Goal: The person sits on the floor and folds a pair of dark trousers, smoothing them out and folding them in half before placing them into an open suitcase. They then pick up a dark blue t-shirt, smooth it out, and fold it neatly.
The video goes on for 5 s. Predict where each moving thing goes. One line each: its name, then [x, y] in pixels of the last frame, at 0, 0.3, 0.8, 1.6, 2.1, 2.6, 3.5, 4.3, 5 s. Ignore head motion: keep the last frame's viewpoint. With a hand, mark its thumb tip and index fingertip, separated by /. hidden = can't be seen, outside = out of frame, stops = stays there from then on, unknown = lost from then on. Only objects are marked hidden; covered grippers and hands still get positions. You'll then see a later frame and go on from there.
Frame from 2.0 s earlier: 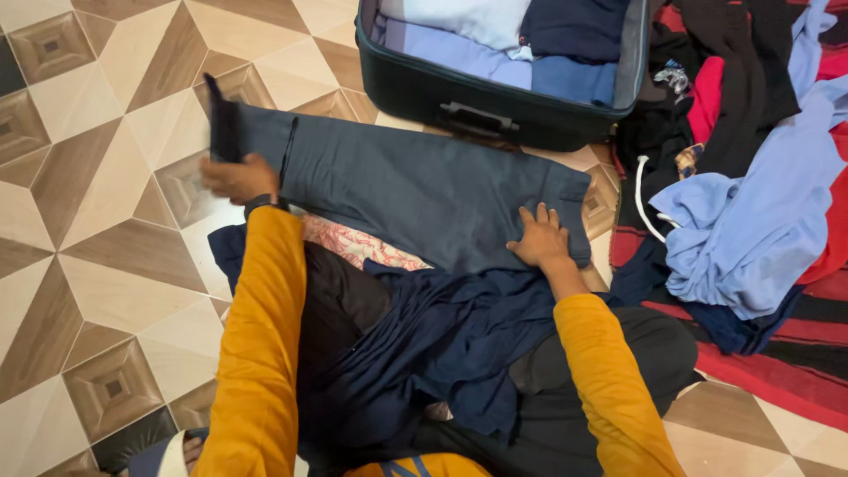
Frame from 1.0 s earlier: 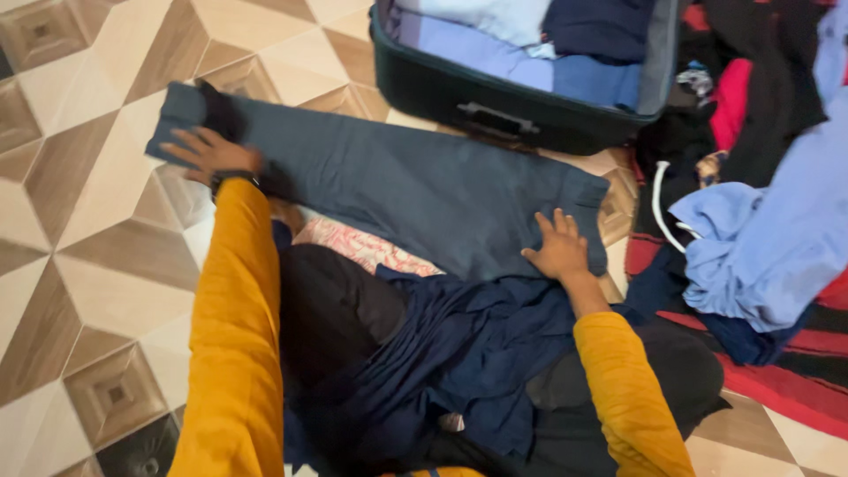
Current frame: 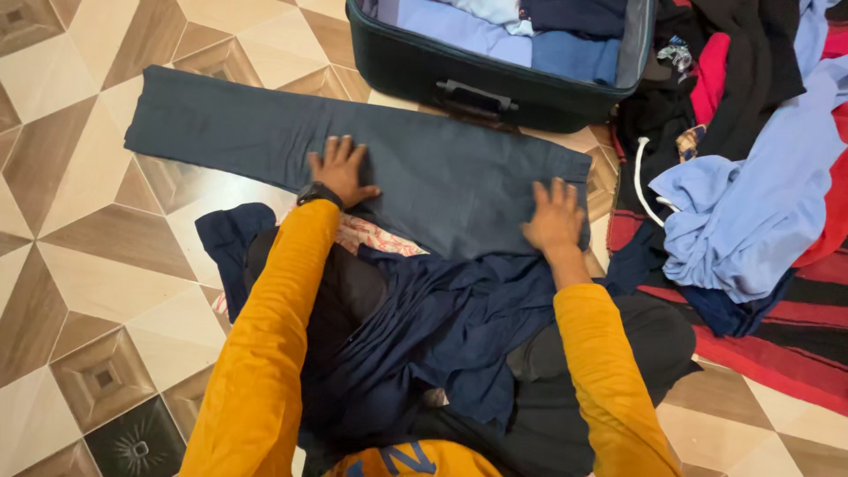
dark grey trousers: [384, 162] [383, 160] [387, 162] [397, 163] [398, 163] [398, 161] [407, 164] stops
left hand: [377, 193]/[362, 143] [343, 162]/[304, 122] [315, 128]/[319, 132] [405, 198]/[381, 142] [405, 195]/[385, 144] [408, 216]/[387, 150] [413, 231]/[390, 154] [414, 235]/[388, 153] [418, 201]/[388, 150]
right hand: [520, 226]/[537, 180] [495, 238]/[511, 192] [498, 239]/[514, 193] [496, 240]/[513, 196] [496, 239]/[512, 195] [496, 235]/[513, 190] [488, 241]/[514, 189] [487, 249]/[511, 191] [490, 250]/[515, 192]

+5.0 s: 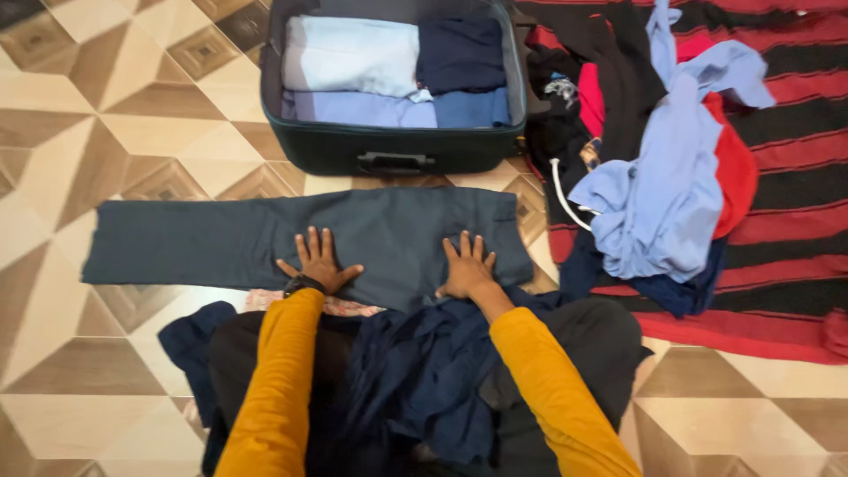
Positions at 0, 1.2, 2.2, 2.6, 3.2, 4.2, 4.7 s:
dark grey trousers: [344, 238] [344, 240] [344, 237] [345, 236] [346, 233] [341, 222] [342, 218]
left hand: [363, 269]/[325, 230] [368, 280]/[323, 230] [365, 279]/[341, 232] [369, 284]/[344, 235] [367, 317]/[344, 237] [340, 238]/[334, 238] [333, 236]/[331, 238]
right hand: [439, 296]/[446, 238] [433, 284]/[445, 236] [431, 310]/[418, 256] [423, 305]/[418, 256] [426, 307]/[415, 255] [402, 289]/[421, 282] [436, 235]/[435, 227]

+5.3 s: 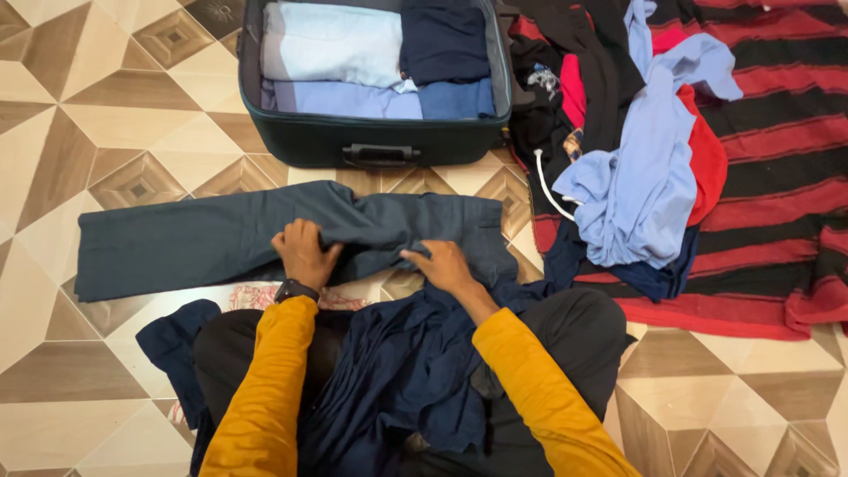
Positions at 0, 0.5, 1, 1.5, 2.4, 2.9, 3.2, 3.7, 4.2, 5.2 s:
dark grey trousers: [334, 219] [326, 227] [330, 234] [345, 218] [335, 228] [337, 222] [332, 222] [338, 217] [334, 221] [334, 246]
left hand: [341, 242]/[321, 231] [227, 209]/[216, 200] [268, 245]/[265, 209] [248, 232]/[242, 218] [318, 270]/[280, 210] [308, 249]/[263, 203] [304, 242]/[269, 207] [274, 232]/[259, 232] [257, 243]/[254, 241] [243, 248]/[233, 250]
right hand: [406, 255]/[421, 258] [477, 273]/[475, 266] [460, 245]/[467, 204] [536, 186]/[542, 175] [479, 224]/[488, 188] [485, 222]/[488, 203] [476, 213]/[482, 192] [489, 193]/[494, 172] [481, 191]/[489, 183] [445, 337]/[427, 309]

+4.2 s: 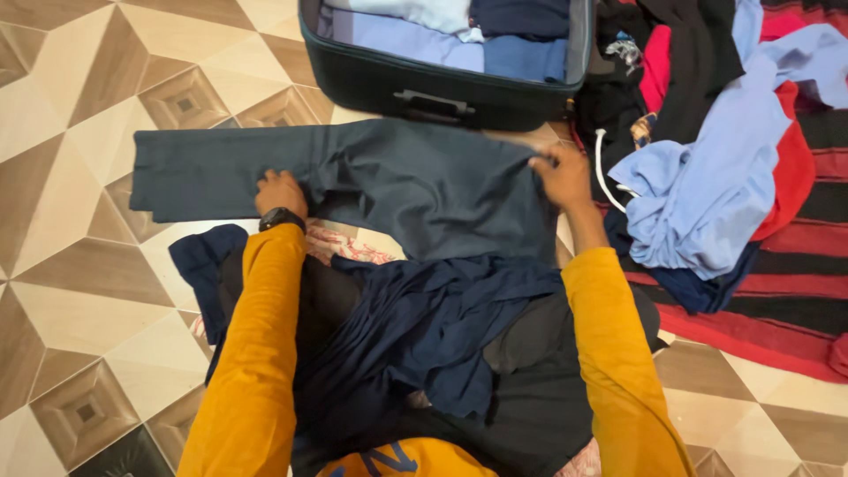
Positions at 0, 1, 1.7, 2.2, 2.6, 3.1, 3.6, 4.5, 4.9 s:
dark grey trousers: [371, 172] [369, 200] [375, 208] [372, 197] [376, 193] [368, 195] stops
left hand: [290, 184]/[288, 181] [277, 187]/[267, 187] [285, 151]/[284, 154] [331, 211]/[280, 149] [312, 179]/[272, 138] [246, 154]/[217, 151] [317, 182]/[283, 159] [329, 205]/[305, 168] [329, 203]/[305, 167]
right hand: [532, 163]/[541, 156] [469, 312]/[455, 279] [514, 223]/[518, 198] [484, 235]/[503, 186] [487, 225]/[507, 172] [508, 232]/[519, 201] [522, 247]/[534, 210] [516, 230]/[524, 212] [514, 224]/[527, 214]

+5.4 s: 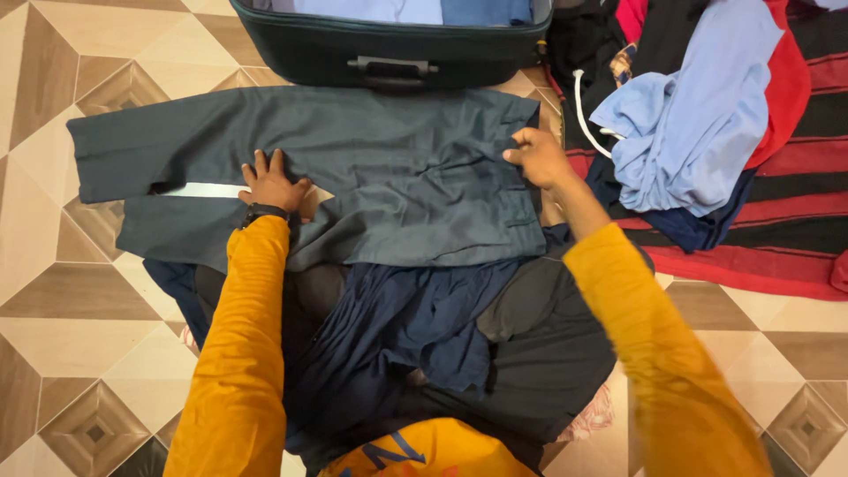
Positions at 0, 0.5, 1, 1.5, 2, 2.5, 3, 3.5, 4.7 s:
left hand: [309, 183]/[277, 149] [329, 176]/[322, 146] [495, 207]/[473, 178] [461, 208]/[456, 190] [425, 183]/[429, 175] [425, 190]/[425, 180] [401, 176]/[400, 178] [450, 205]/[449, 179] [452, 191]/[453, 184]
right hand: [506, 156]/[508, 149] [507, 166]/[499, 160] [497, 155]/[488, 140] [487, 191]/[488, 151] [491, 170]/[489, 151] [468, 184]/[471, 161] [480, 162]/[482, 139] [491, 152]/[485, 139] [464, 187]/[464, 166]

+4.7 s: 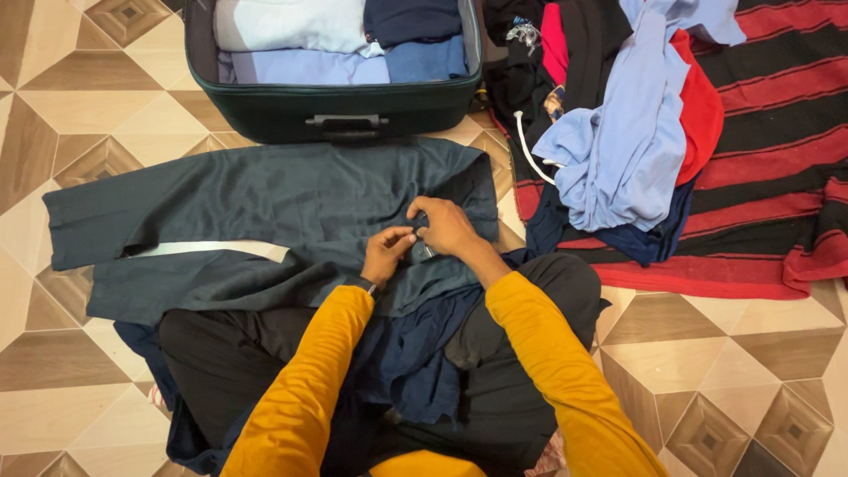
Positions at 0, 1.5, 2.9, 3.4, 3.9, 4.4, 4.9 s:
left hand: [412, 237]/[413, 231] [395, 230]/[396, 230] [345, 217]/[346, 220] [348, 218]/[346, 220] [350, 225]/[347, 230] [357, 226]/[356, 230] [360, 229]/[359, 231]
right hand: [418, 233]/[415, 214] [412, 248]/[410, 239] [408, 234]/[400, 226] [409, 230]/[402, 222] [418, 227]/[407, 220] [429, 222]/[424, 215] [413, 219]/[424, 222]

